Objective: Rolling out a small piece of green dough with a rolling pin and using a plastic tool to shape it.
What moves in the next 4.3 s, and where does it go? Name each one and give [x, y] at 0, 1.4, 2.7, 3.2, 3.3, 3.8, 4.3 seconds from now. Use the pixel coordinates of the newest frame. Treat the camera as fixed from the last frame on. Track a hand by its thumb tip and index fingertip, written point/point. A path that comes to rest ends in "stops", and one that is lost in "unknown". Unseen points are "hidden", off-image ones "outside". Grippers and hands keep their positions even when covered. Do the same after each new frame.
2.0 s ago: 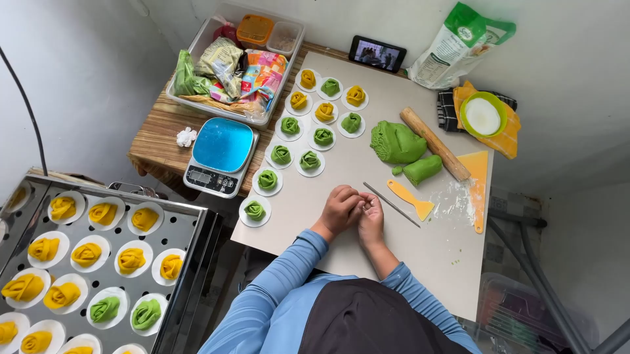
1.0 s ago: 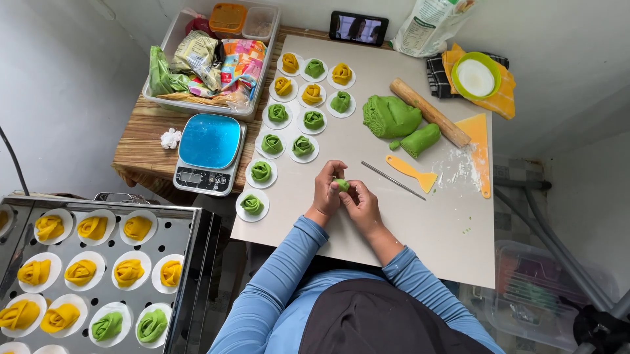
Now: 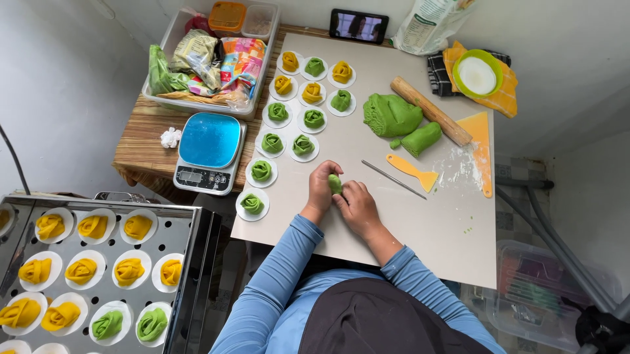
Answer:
small piece of green dough: [335, 184] [344, 188] [349, 187] [348, 190] [346, 188] [347, 190] [340, 192]
left hand: [329, 164]/[341, 172] [345, 176]/[343, 179] [347, 169]/[342, 177] [347, 172]/[344, 189] [340, 171]/[339, 189] [342, 175]/[347, 178] [330, 169]/[336, 188]
right hand: [333, 196]/[342, 198] [347, 193]/[348, 199] [344, 197]/[348, 192] [342, 197]/[353, 195] [341, 196]/[350, 194] [345, 196]/[350, 204] [336, 203]/[346, 205]

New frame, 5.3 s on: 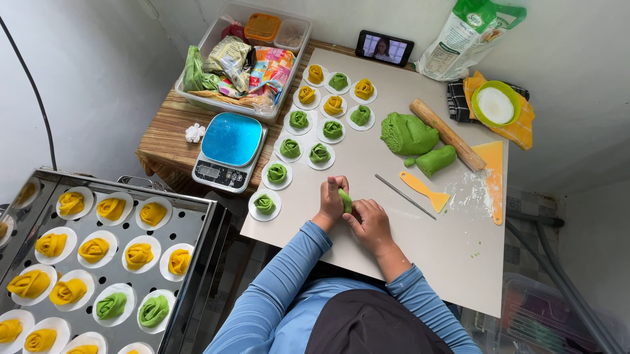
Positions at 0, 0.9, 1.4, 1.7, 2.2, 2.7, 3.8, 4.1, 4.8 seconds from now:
left hand: [328, 175]/[345, 197] [354, 183]/[354, 202] [356, 187]/[360, 191] [358, 184]/[359, 199] [345, 176]/[349, 197] [351, 182]/[360, 189] [354, 184]/[359, 203] [337, 174]/[347, 197] [349, 183]/[352, 204]
right hand: [342, 214]/[350, 211] [359, 206]/[359, 212] [355, 208]/[360, 215] [355, 208]/[363, 220] [347, 213]/[357, 218] [353, 211]/[363, 221] [354, 209]/[363, 220] [342, 217]/[352, 210] [352, 212]/[359, 211]

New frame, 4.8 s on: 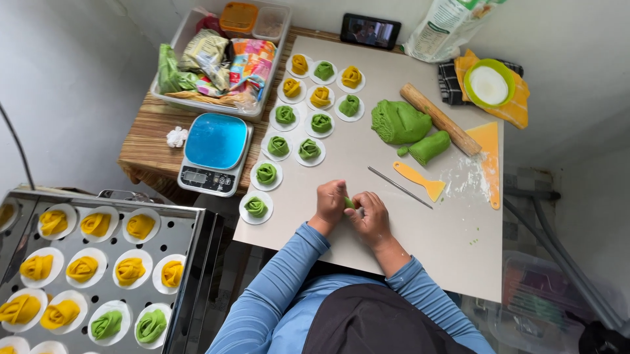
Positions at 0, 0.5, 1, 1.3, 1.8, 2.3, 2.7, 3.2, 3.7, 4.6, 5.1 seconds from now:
left hand: [341, 180]/[345, 200] [349, 181]/[357, 187] [319, 170]/[345, 185] [338, 173]/[354, 179] [332, 177]/[341, 198] [346, 178]/[355, 181] [336, 180]/[348, 193] [350, 184]/[351, 179] [323, 174]/[339, 192] [342, 187]/[350, 182] [341, 182]/[348, 201]
right hand: [346, 211]/[354, 208] [348, 203]/[356, 207] [342, 204]/[352, 203] [354, 198]/[359, 202] [339, 212]/[350, 204] [354, 203]/[358, 209] [344, 210]/[352, 207] [356, 202]/[357, 205] [340, 209]/[346, 205] [351, 206]/[354, 207] [348, 213]/[351, 210]

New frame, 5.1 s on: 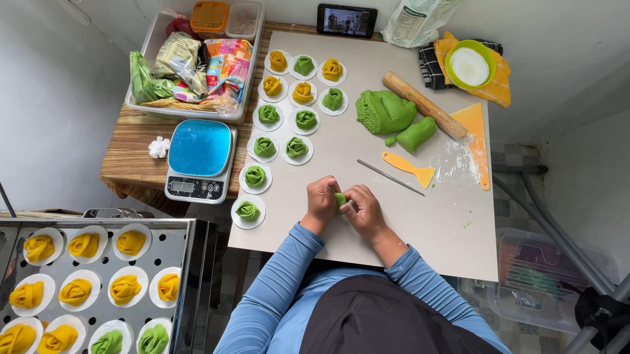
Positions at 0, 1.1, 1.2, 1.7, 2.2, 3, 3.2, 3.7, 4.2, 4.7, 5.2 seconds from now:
small piece of green dough: [341, 200] [340, 195] [340, 196] [336, 196] [339, 192] [342, 194] [342, 195] [348, 196] [348, 189] [352, 189] [347, 185]
left hand: [331, 177]/[339, 196] [327, 165]/[329, 171] [329, 165]/[333, 172] [313, 167]/[327, 182] [324, 168]/[336, 181] [335, 171]/[335, 193] [334, 172]/[332, 195] [345, 179]/[334, 196] [339, 174]/[342, 163] [352, 183]/[351, 180] [345, 176]/[346, 177]
right hand: [340, 208]/[343, 204] [336, 204]/[344, 201] [335, 205]/[343, 203] [331, 207]/[338, 198] [336, 203]/[343, 201] [334, 201]/[347, 196] [335, 202]/[343, 199] [343, 198]/[350, 195] [350, 194]/[352, 190] [361, 185]/[362, 180] [352, 188]/[355, 180]

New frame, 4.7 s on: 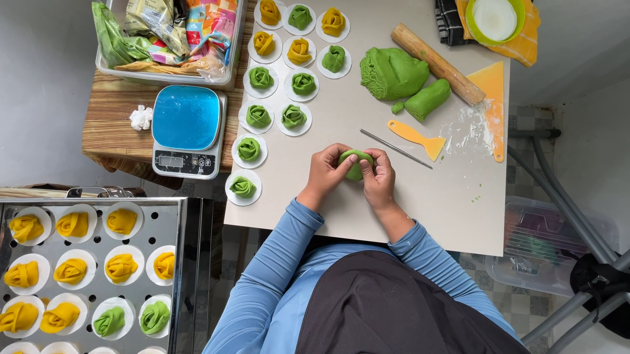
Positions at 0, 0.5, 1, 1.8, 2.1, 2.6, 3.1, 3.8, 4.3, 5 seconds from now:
left hand: [355, 156]/[354, 153] [347, 149]/[348, 150] [354, 154]/[354, 157] [348, 148]/[346, 143] [356, 156]/[352, 150] [359, 159]/[353, 135] [345, 149]/[345, 146] [360, 161]/[357, 151] [353, 155]/[353, 157] [327, 168]/[326, 149]
right hand: [365, 158]/[366, 153] [355, 162]/[358, 153] [368, 157]/[367, 148] [358, 161]/[358, 163] [363, 160]/[359, 165] [366, 158]/[360, 163] [359, 159]/[358, 162] [367, 156]/[366, 158] [362, 158]/[365, 147] [345, 165]/[350, 145]

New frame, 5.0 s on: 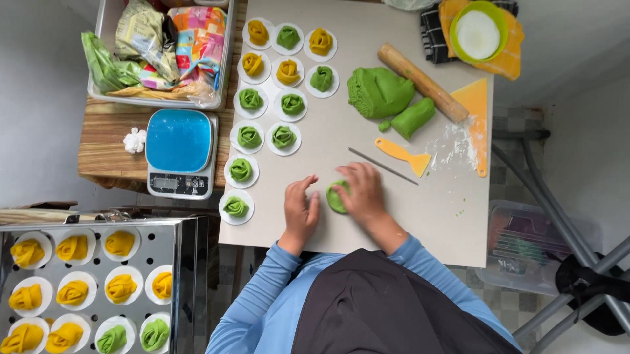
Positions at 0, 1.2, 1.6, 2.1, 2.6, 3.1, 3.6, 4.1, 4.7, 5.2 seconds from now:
wooden rolling pin: [423, 83] [423, 83] [418, 80] [402, 93] [343, 202] [347, 212] [343, 189] [349, 211] [358, 231] [351, 209]
left hand: [316, 193]/[314, 175] [383, 213]/[368, 165] [385, 214]/[370, 167] [306, 170]/[286, 139] [332, 172]/[311, 146] [340, 197]/[323, 168] [333, 142]/[312, 116] [345, 202]/[330, 176] [346, 246]/[333, 226] [344, 217]/[329, 187]
right hand: [333, 187]/[338, 168] [377, 142]/[372, 138] [438, 102]/[437, 84] [424, 131]/[425, 100] [354, 199]/[358, 162] [354, 218]/[365, 184] [350, 161]/[366, 127] [354, 215]/[363, 180] [379, 228]/[379, 222] [357, 220]/[362, 193]

